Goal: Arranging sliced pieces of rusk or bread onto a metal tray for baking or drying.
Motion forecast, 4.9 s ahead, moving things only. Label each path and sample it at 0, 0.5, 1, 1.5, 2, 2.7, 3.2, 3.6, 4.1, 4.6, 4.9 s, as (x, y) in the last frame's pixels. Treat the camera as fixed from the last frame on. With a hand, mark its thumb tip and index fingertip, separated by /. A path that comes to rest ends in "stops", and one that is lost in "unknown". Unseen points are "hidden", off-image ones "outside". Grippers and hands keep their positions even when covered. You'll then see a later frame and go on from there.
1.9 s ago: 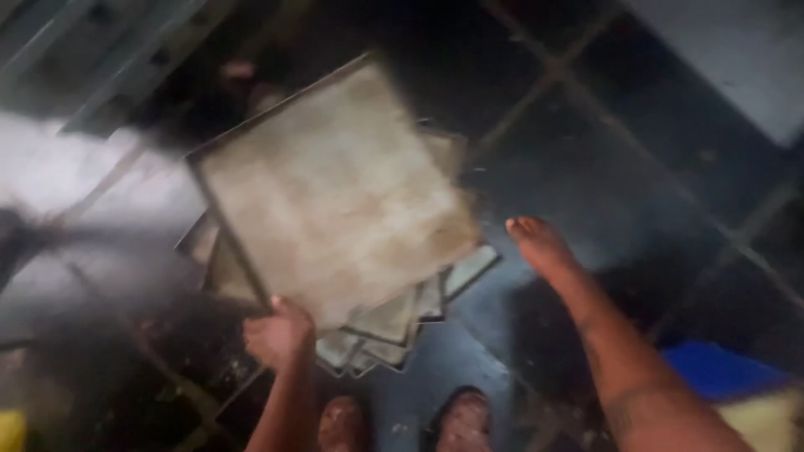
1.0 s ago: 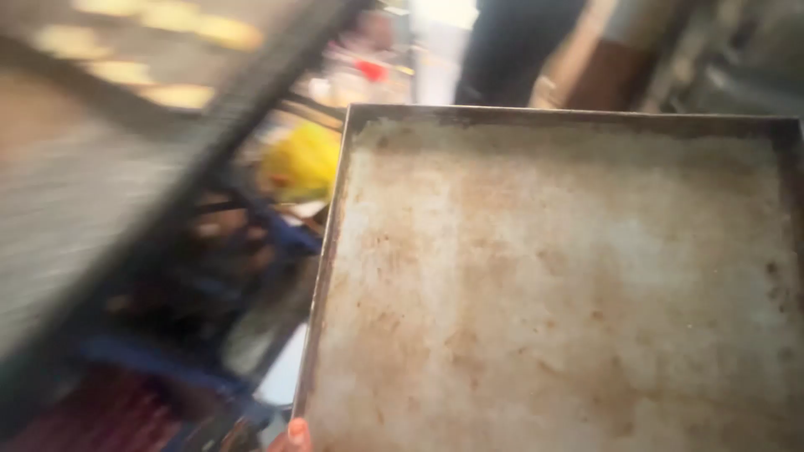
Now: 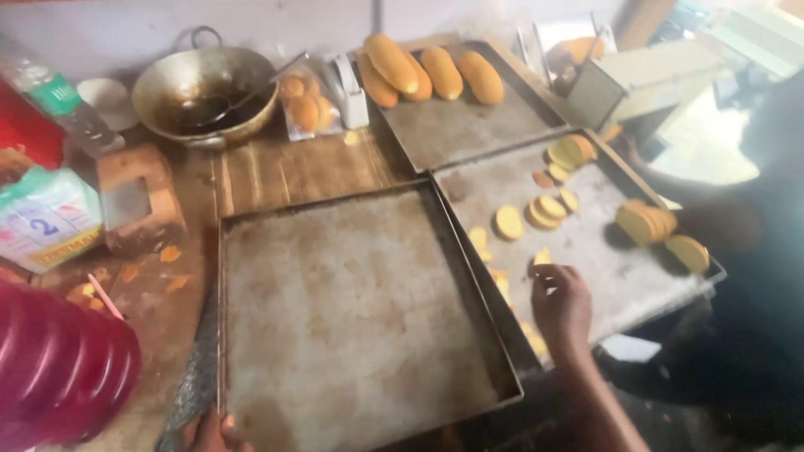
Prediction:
square metal baking tray: (358, 314) (351, 303) (343, 286) (334, 276) (319, 262) (303, 220) stops
yellow bread slice: (543, 260) (539, 213) (438, 226) (299, 194) (299, 194) (275, 189) (258, 186) (210, 180) (205, 185) stops
small brown bread end piece: hidden hidden hidden (288, 209) (288, 209) (278, 198) (272, 190) (282, 206) (250, 182) (240, 169) (214, 178)
left hand: (224, 424)/(208, 408) (238, 409)/(201, 393) (302, 315)/(291, 289) (220, 251)/(201, 234) (210, 262)/(191, 232) (266, 201)/(255, 174) (281, 212)/(272, 195) (233, 200)/(214, 193) (228, 207)/(215, 195) (237, 219)/(234, 197) (241, 203)/(222, 198)
right hand: (533, 283)/(532, 270) (535, 234)/(533, 200) (446, 216)/(447, 205) (353, 244)/(365, 203) (341, 220)/(340, 188) (297, 210)/(283, 187) (297, 219)/(289, 198) (305, 236)/(304, 210) (289, 205)/(279, 192) (261, 189)/(252, 178) (420, 200)/(419, 184)

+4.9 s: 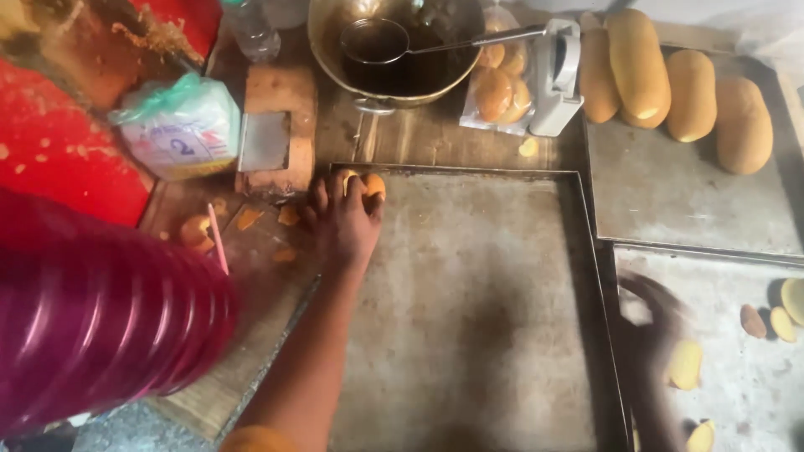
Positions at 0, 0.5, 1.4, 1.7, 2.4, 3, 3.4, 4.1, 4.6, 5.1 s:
small handful of bread slices: (683, 364) (663, 347) (463, 216) (452, 209) (431, 176) (417, 175) (425, 190) stops
stack of bread slices: hidden hidden hidden hidden hidden hidden hidden hidden (676, 316) (515, 205)
left hand: (380, 202)/(361, 191) (380, 205)/(365, 194) (436, 219)/(442, 194) (405, 212)/(430, 183) (411, 192)/(404, 165) (438, 215)/(446, 183) (450, 221)/(448, 187) (457, 223)/(455, 191) (461, 232)/(460, 197) (450, 228)/(435, 187)
right hand: (601, 292)/(612, 274) (634, 353)/(645, 333) (455, 238)/(461, 204) (460, 229)/(469, 204) (432, 199)/(446, 169) (473, 203)/(479, 180) (718, 360)/(798, 370) unknown

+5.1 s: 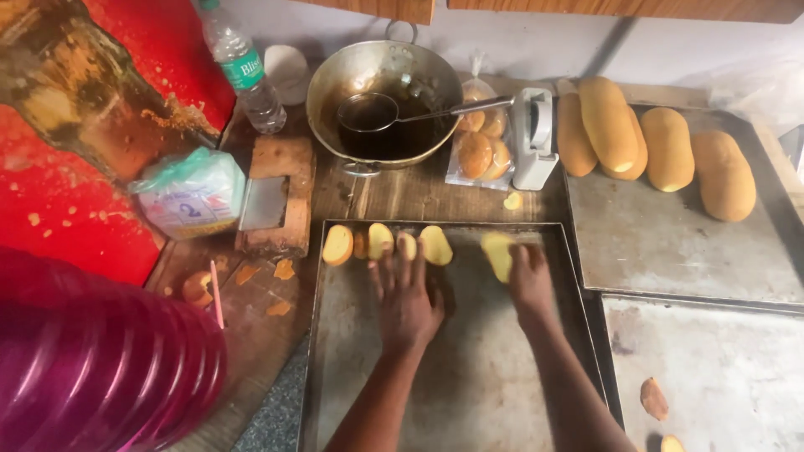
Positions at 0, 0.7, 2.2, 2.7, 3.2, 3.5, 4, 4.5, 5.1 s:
stack of bread slices: (500, 256) (480, 234) (502, 249) stops
stack of bread slices: hidden hidden hidden hidden outside (490, 327) (419, 324) (361, 296) (367, 281)
left hand: (434, 281)/(416, 241) (427, 274)/(394, 238) (449, 288)/(452, 251) (450, 286)/(453, 250) (440, 297)/(443, 255) (428, 333)/(430, 343) (391, 325)/(409, 319) (338, 325)/(339, 302) (358, 301)/(343, 268)
right hand: (525, 250)/(517, 247) (466, 239)/(494, 225) (653, 305)/(667, 292) unknown

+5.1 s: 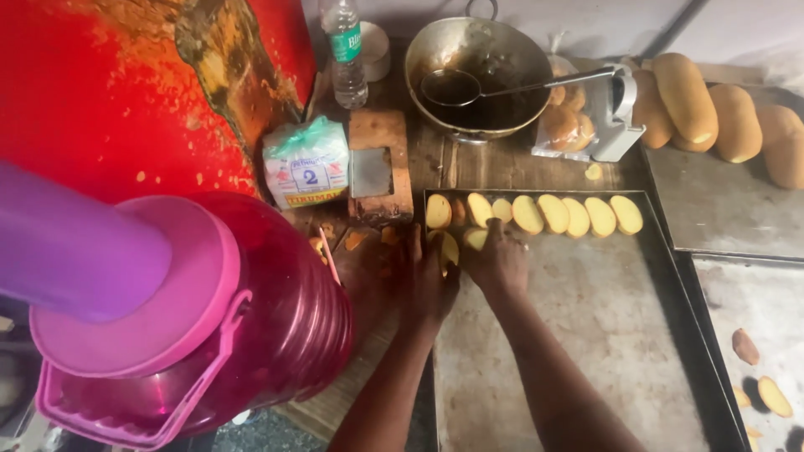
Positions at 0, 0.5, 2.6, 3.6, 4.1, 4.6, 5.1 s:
stack of bread slices: (465, 245) (488, 236) (494, 248) stops
small handful of bread slices: hidden hidden outside (622, 291) (589, 252) stops
thick crusty bread slice: hidden hidden hidden (761, 378) (761, 378) (761, 378) (739, 376)
left hand: (452, 265)/(439, 233) (479, 263)/(472, 227) (551, 268)/(552, 238) (565, 270)/(557, 247) (545, 275)/(544, 251) (560, 277)/(577, 239) (588, 276)/(578, 246)
right hand: (457, 247)/(494, 228) (492, 234)/(524, 217) outside (632, 308)/(607, 279) (569, 267)/(589, 238) (595, 263)/(603, 241) (710, 385)/(731, 341)

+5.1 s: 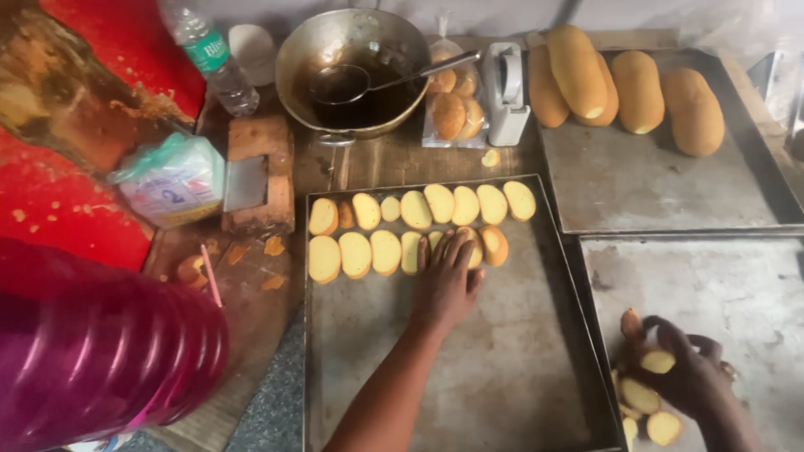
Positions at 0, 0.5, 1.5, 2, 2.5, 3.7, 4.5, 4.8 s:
thick crusty bread slice: (655, 362) (641, 334) (527, 246) stops
stack of bread slices: hidden hidden (681, 365) (684, 368) (671, 357) (382, 303) (378, 310) (401, 311)
left hand: (481, 272)/(471, 242) (479, 272)/(467, 242) (480, 270)/(470, 242) (444, 284)/(433, 253) (422, 312)/(416, 280) (334, 334)/(308, 294) (364, 335)/(356, 292) (385, 339)/(379, 285)
right hand: (631, 371)/(654, 324) (608, 345)/(627, 314) (659, 375)/(699, 357) (658, 399)/(677, 354) (628, 384)/(640, 338) (381, 310)/(401, 281) (402, 301)/(422, 285) (429, 302)/(445, 285)

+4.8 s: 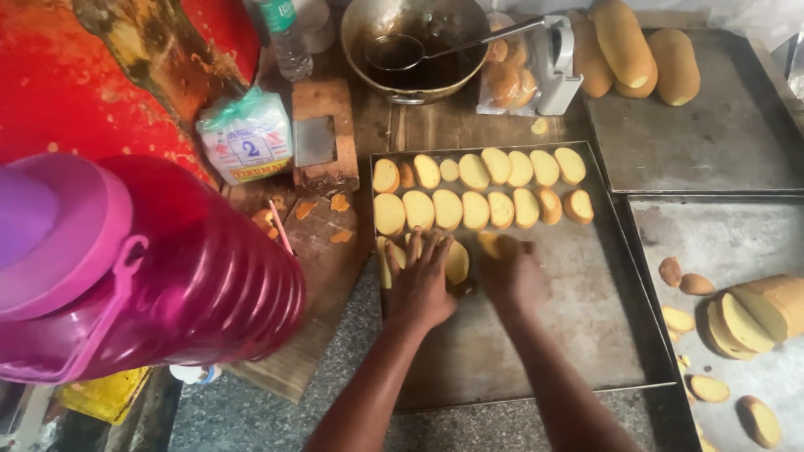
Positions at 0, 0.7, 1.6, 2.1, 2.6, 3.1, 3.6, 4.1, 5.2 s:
stack of bread slices: (475, 252) (472, 251) (457, 254) stops
stack of wide bread slices: (735, 325) (735, 325) (730, 318) (720, 336) (662, 283) (543, 236) (559, 239) (571, 237) (572, 242)
wide yellow bread slice: hidden hidden hidden hidden hidden hidden hidden (744, 307) (581, 238)
left hand: (450, 286)/(445, 235) (487, 270)/(482, 226) (512, 267)/(500, 227) (513, 266)/(501, 227) (514, 270)/(505, 229) (497, 273)/(512, 235) (537, 279)/(537, 232) (557, 273)/(557, 233) (569, 263)/(563, 228)
right hand: (486, 255)/(501, 239) (492, 244)/(500, 239) (695, 338)/(723, 297) (695, 366)/(705, 307) (650, 293)/(661, 264) (524, 251)/(555, 222) (556, 257)/(576, 241) (738, 327)/(761, 306) (573, 258)/(598, 242)

